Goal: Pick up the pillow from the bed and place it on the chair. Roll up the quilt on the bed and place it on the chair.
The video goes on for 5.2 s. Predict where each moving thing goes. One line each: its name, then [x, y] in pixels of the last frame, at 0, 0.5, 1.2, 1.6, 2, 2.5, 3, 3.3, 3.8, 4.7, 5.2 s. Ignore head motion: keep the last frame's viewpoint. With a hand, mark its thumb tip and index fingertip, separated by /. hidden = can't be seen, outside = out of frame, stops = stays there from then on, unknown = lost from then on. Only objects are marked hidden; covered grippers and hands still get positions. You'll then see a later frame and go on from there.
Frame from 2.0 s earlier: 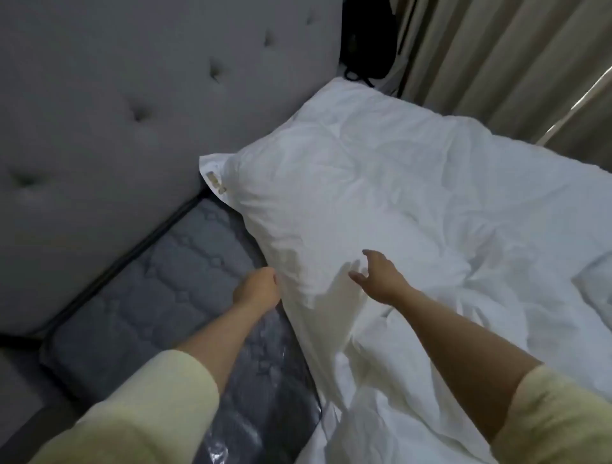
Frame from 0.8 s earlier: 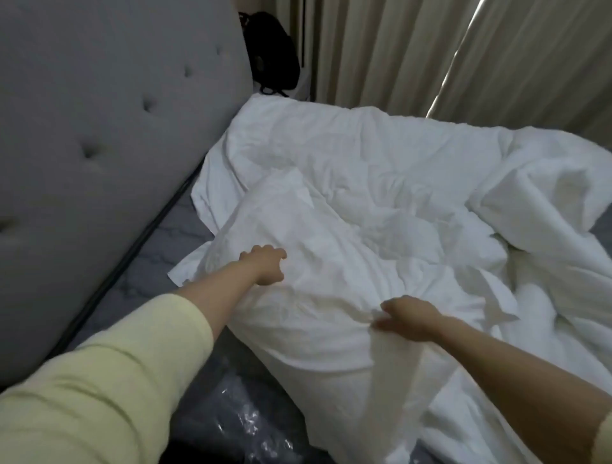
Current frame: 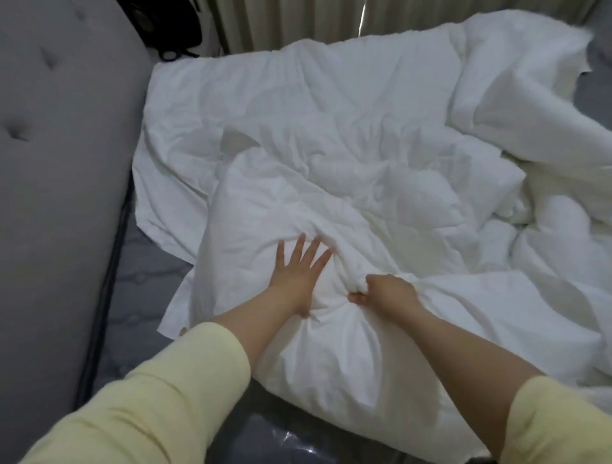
white pillow: [349, 311] [525, 412] hidden hidden hidden hidden hidden hidden hidden hidden hidden
white quilt: [411, 163] [411, 163] [411, 163] [411, 163] [411, 163] [411, 163] [411, 163] [411, 163] [497, 157] [423, 220] [357, 159]
left hand: [308, 309]/[326, 242] [443, 291]/[446, 280] unknown
right hand: [349, 293]/[371, 295] [481, 347]/[486, 345] unknown

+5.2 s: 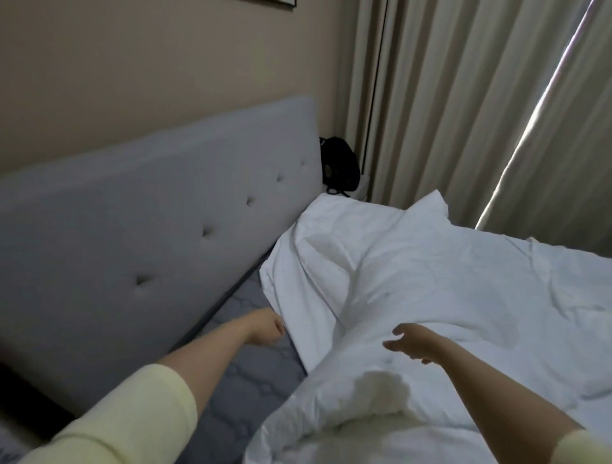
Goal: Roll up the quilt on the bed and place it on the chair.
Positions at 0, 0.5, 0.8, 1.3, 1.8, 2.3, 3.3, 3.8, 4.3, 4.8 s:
white quilt: [440, 325] [440, 325] [440, 325] [440, 325] [399, 285] [417, 295] [406, 383] [384, 367] [370, 404] [376, 388]
left hand: [274, 333]/[285, 338] [273, 266]/[281, 266] [291, 262]/[289, 261] [310, 296]/[301, 288] [311, 294]/[301, 289] [311, 253]/[323, 267] [390, 322]/[374, 310] [464, 406]/[415, 383] [412, 393]/[397, 371] [406, 390]/[397, 375]
right hand: [383, 339]/[395, 327] [331, 270]/[343, 263] [318, 270]/[325, 260] [338, 265]/[342, 244] [325, 276]/[331, 278] [350, 283]/[353, 285] outside [449, 381]/[453, 339] outside [528, 414]/[535, 444]

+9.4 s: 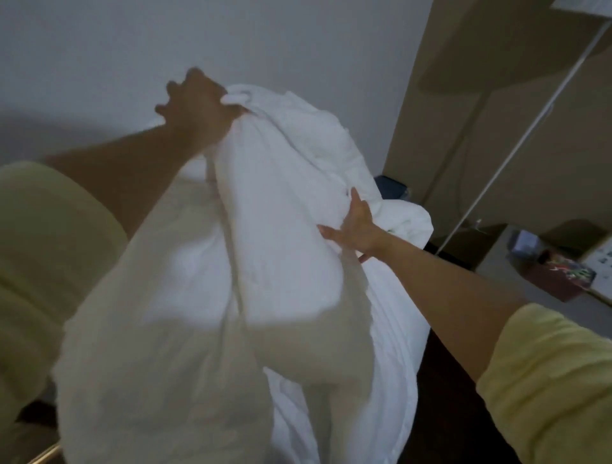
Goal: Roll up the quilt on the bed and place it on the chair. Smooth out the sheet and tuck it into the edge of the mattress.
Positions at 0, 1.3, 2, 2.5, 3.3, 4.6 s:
white quilt: [258, 277] [219, 251] [267, 295] [267, 295] hidden hidden
left hand: [246, 102]/[221, 104] [142, 189]/[159, 193] [352, 183]/[337, 162] outside outside outside
right hand: [315, 226]/[353, 190] [215, 163]/[216, 155] [376, 187]/[371, 177] outside outside outside

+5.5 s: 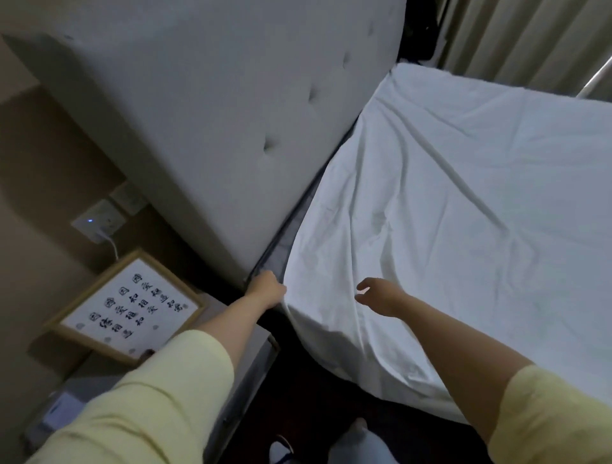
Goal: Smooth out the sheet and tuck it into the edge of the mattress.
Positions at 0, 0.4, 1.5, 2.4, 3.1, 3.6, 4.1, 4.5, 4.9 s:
white bed sheet: [497, 220] [423, 223] [336, 235] [326, 236] [330, 230] [493, 225] stops
left hand: [281, 286]/[272, 286] [303, 284]/[279, 274] [259, 289]/[255, 305] [251, 277]/[253, 285] [252, 279]/[257, 292] [313, 294]/[317, 300] outside outside outside
right hand: [355, 294]/[358, 288] [345, 281]/[361, 271] [273, 265]/[271, 258] [268, 257]/[264, 256] [270, 252]/[266, 251] [375, 294]/[378, 292] outside outside outside

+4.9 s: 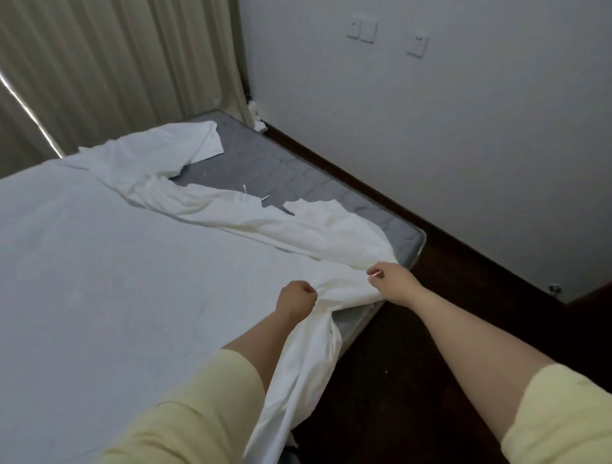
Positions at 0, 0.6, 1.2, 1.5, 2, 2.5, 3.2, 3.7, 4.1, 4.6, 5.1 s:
white bed sheet: [124, 277] [124, 277] [249, 248] [277, 219] [330, 225] [75, 308] [75, 308] [75, 308] outside outside outside
left hand: [309, 295]/[315, 299] [357, 231]/[350, 232] [356, 237]/[337, 242] [373, 236]/[357, 253] [455, 205]/[439, 212] [451, 318]/[446, 325] outside outside outside outside outside
right hand: [370, 274]/[368, 272] [390, 218]/[388, 217] [358, 231]/[359, 228] [373, 202]/[368, 209] [475, 211]/[474, 217] [432, 267]/[420, 266] outside/[242, 459] outside outside outside outside

